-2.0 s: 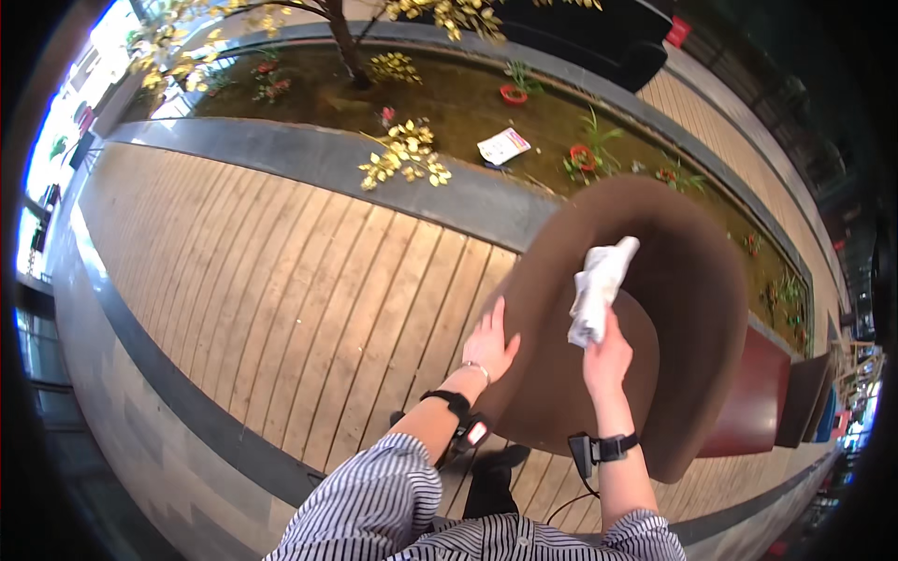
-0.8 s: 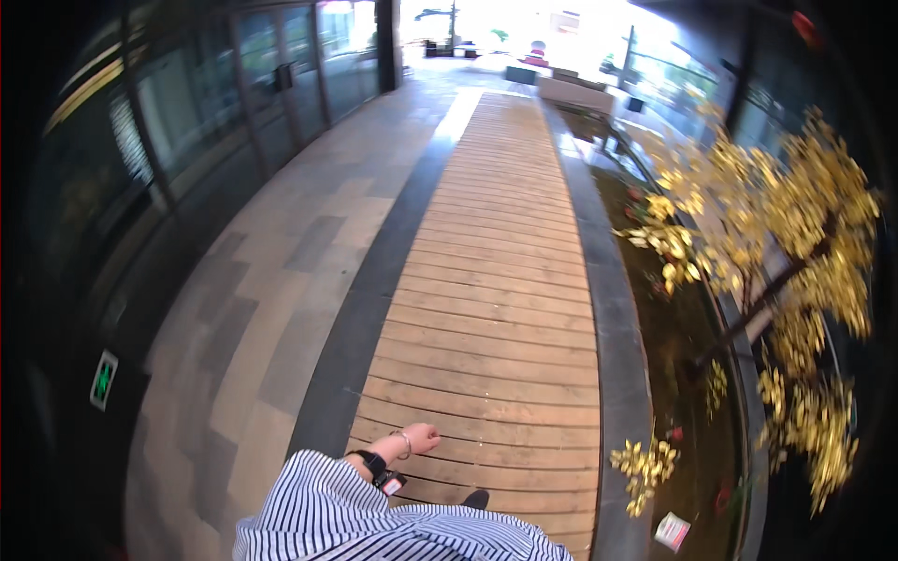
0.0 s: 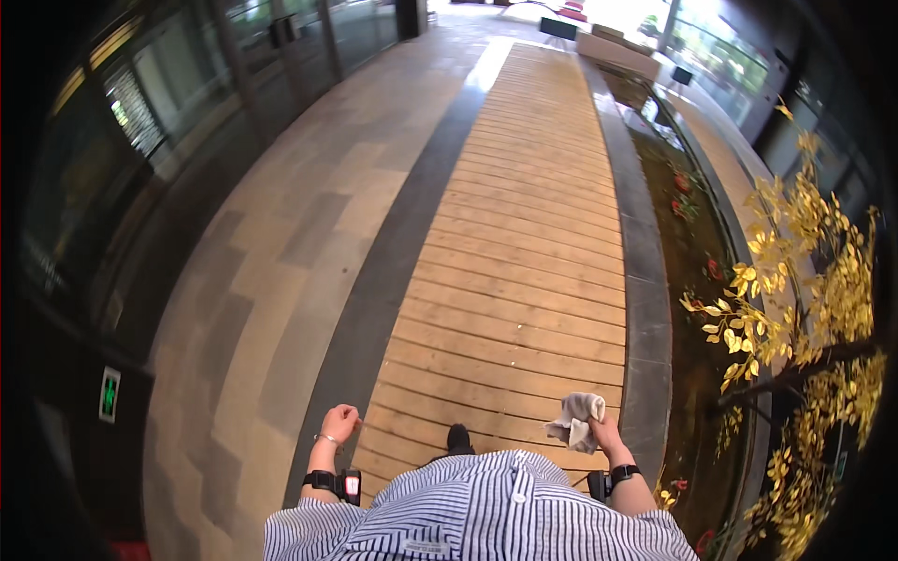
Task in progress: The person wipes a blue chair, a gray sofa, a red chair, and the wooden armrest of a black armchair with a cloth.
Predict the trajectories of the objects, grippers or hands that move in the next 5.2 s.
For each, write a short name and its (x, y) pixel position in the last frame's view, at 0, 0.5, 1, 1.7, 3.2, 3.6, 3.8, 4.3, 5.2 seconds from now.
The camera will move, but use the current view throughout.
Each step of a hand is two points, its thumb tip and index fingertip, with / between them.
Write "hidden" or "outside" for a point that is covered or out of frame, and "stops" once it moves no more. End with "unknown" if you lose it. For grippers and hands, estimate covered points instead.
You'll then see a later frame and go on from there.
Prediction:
white cloth: (577, 421) (594, 368) (552, 203) (580, 191) (557, 44) (560, 4) (554, 6) (559, 16) (545, 22)
left hand: (356, 411)/(358, 414) (407, 273)/(407, 276) (393, 200)/(392, 207) (455, 101)/(453, 106) (506, 8)/(506, 10) outside outside (520, 3)/(519, 5) (521, 13)/(520, 13)
right hand: (590, 421)/(588, 419) (600, 365)/(599, 366) (558, 202)/(560, 207) (582, 187)/(584, 192) (561, 41)/(560, 43) (565, 3)/(566, 4) (556, 2)/(556, 4) (560, 15)/(560, 16) (548, 21)/(546, 22)

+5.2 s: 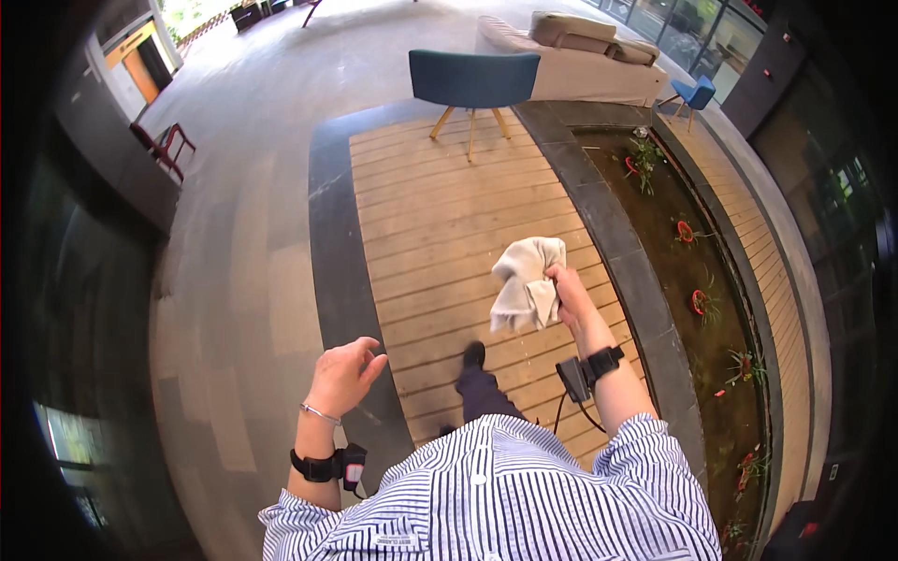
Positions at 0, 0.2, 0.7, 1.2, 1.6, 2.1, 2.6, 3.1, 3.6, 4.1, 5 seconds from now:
white cloth: (526, 283) (493, 239) (382, 133) (419, 104) (537, 75) (448, 68) (556, 61) (479, 72) (473, 84) (454, 90) (450, 104)
left hand: (380, 356)/(373, 345) (403, 276)/(399, 262) (367, 140)/(370, 142) (389, 90)/(391, 93) (418, 68)/(417, 67) (430, 66)/(426, 69) stops
right hand: (546, 271)/(532, 268) (505, 223)/(496, 223) (398, 138)/(383, 133) (429, 103)/(428, 105) (535, 76)/(542, 75) (450, 72)/(446, 71) (546, 68)/(556, 63) (486, 73)/(483, 72) (483, 81)/(481, 85) (452, 94)/(449, 94) (462, 101)/(461, 104)

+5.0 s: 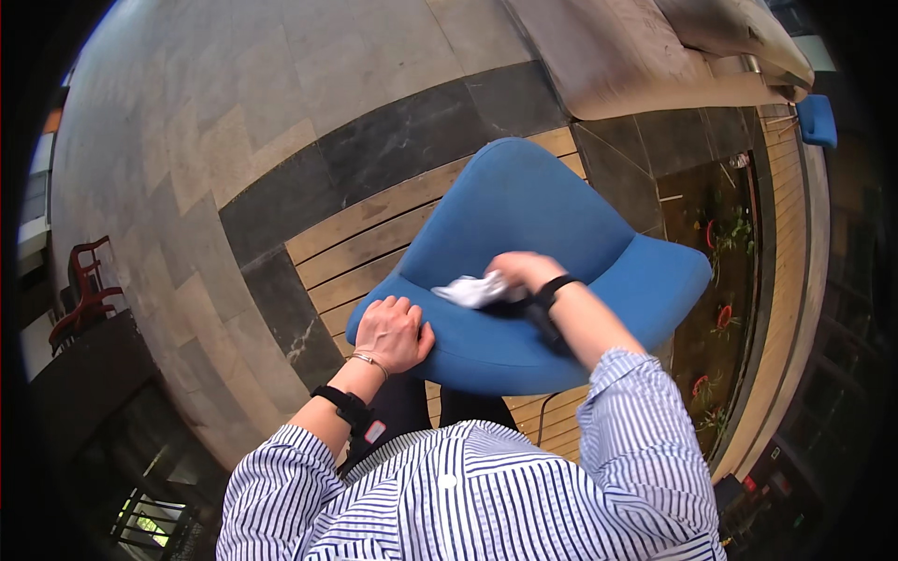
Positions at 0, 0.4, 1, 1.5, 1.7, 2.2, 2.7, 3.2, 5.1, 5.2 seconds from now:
white cloth: (474, 290) (596, 264) (758, 256) (504, 380) (487, 396) (463, 347) (555, 320) (678, 305) (518, 371) (465, 337)
left hand: (425, 327)/(410, 328) (430, 322)/(414, 325) (421, 313)/(405, 314) (420, 294)/(408, 291) (431, 296)/(417, 288) (523, 338)/(510, 302) (504, 344)/(495, 315) (492, 354)/(486, 327) (420, 357)/(421, 324) (326, 305)/(325, 283)
right hand: (502, 284)/(499, 282) (592, 266)/(592, 270) (732, 284)/(746, 259) (497, 409)/(492, 388) (505, 400)/(502, 396) (471, 352)/(471, 345) (525, 334)/(526, 330) (638, 321)/(661, 311) (492, 388)/(508, 378) (429, 355)/(447, 336)

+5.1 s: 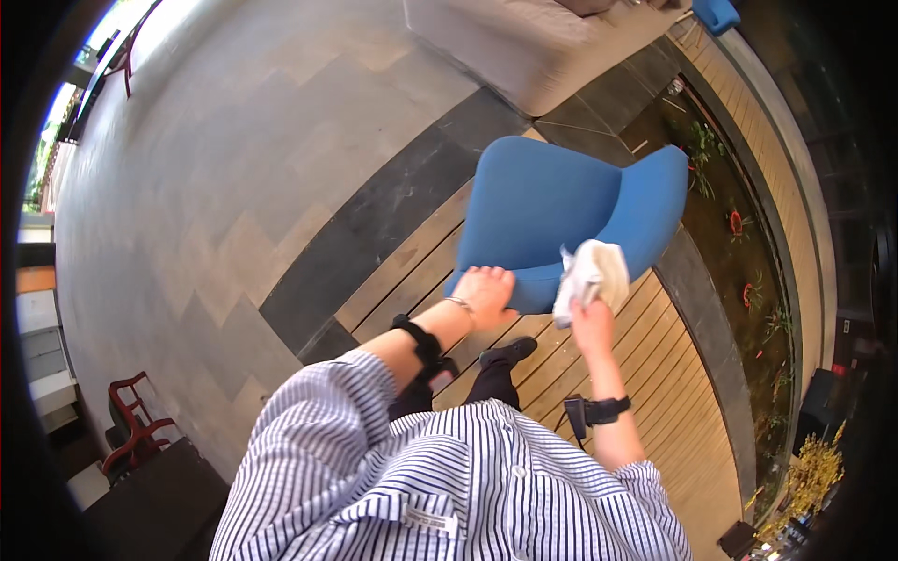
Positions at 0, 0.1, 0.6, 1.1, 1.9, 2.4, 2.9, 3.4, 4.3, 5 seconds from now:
white cloth: (591, 279) (543, 260) (547, 267) (554, 270) (537, 82) (572, 41) outside (541, 21) outside (664, 12)
left hand: (516, 304)/(505, 278) (423, 297)/(413, 284) (279, 330)/(283, 334) (294, 185)/(291, 188) (336, 43)/(333, 50) (367, 1)/(363, 7) outside outside outside outside
right hand: (581, 301)/(587, 291) (523, 290)/(530, 269) (525, 283)/(533, 265) (523, 283)/(534, 275) (538, 79)/(543, 91) (570, 38)/(581, 45) outside (536, 16)/(533, 23) outside (654, 15)/(664, 20)

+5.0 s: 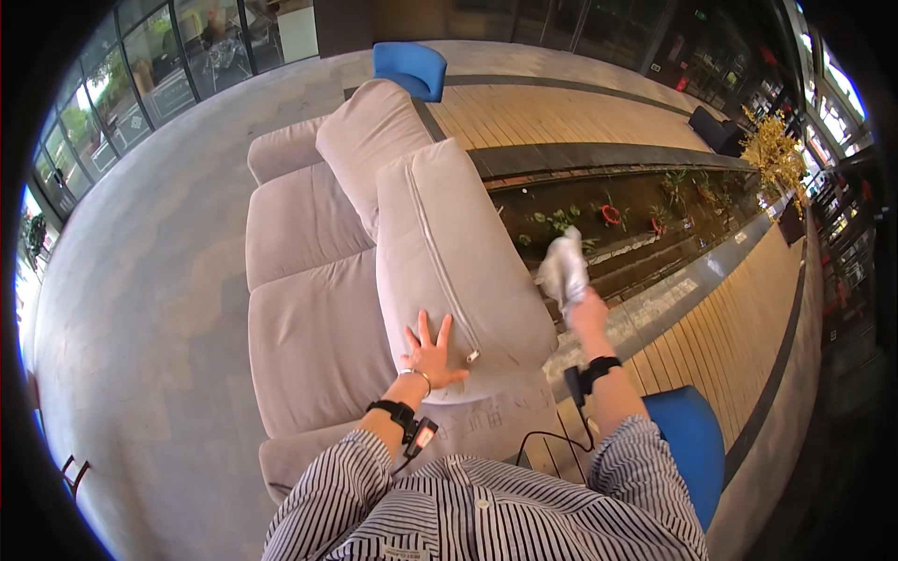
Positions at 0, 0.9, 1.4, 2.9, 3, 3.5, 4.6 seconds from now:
white cloth: (564, 272) (543, 321) (516, 349) (391, 476) (503, 443) (501, 406) (393, 475)
left hand: (466, 378)/(447, 316) (453, 375)/(425, 320) (449, 375)/(427, 316) (342, 490)/(325, 441) (348, 486)/(325, 436) (346, 487)/(318, 437) (354, 485)/(325, 438)
right hand: (572, 301)/(577, 288) (542, 357)/(539, 346) (525, 390)/(517, 366) (421, 482)/(414, 479) (520, 463)/(520, 456) (509, 423)/(506, 406) (401, 501)/(385, 485)

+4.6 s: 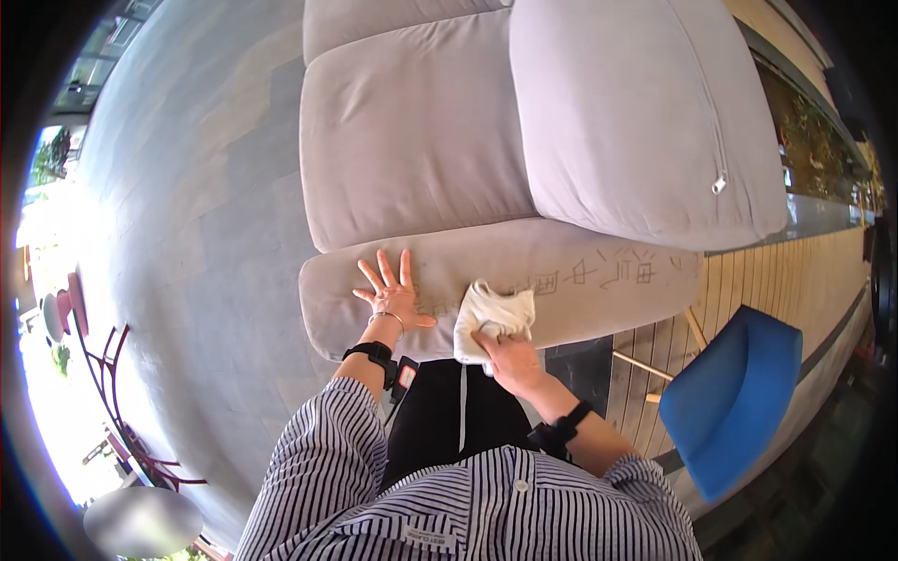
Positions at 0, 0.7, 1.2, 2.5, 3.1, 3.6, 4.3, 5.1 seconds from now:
white cloth: (491, 318) (462, 351) (479, 247) (463, 193) (345, 68) (502, 146) outside outside
left hand: (431, 326)/(400, 252) (442, 319)/(412, 248) (366, 380)/(363, 342) (273, 268)/(278, 257) (250, 167)/(257, 162) (253, 89)/(263, 69) (224, 75)/(237, 33) (228, 72)/(240, 33)
right hand: (494, 359)/(478, 332) (478, 376)/(467, 357) (467, 294)/(462, 256) (457, 204)/(481, 192) (339, 97)/(349, 69) (491, 149)/(514, 162) outside outside

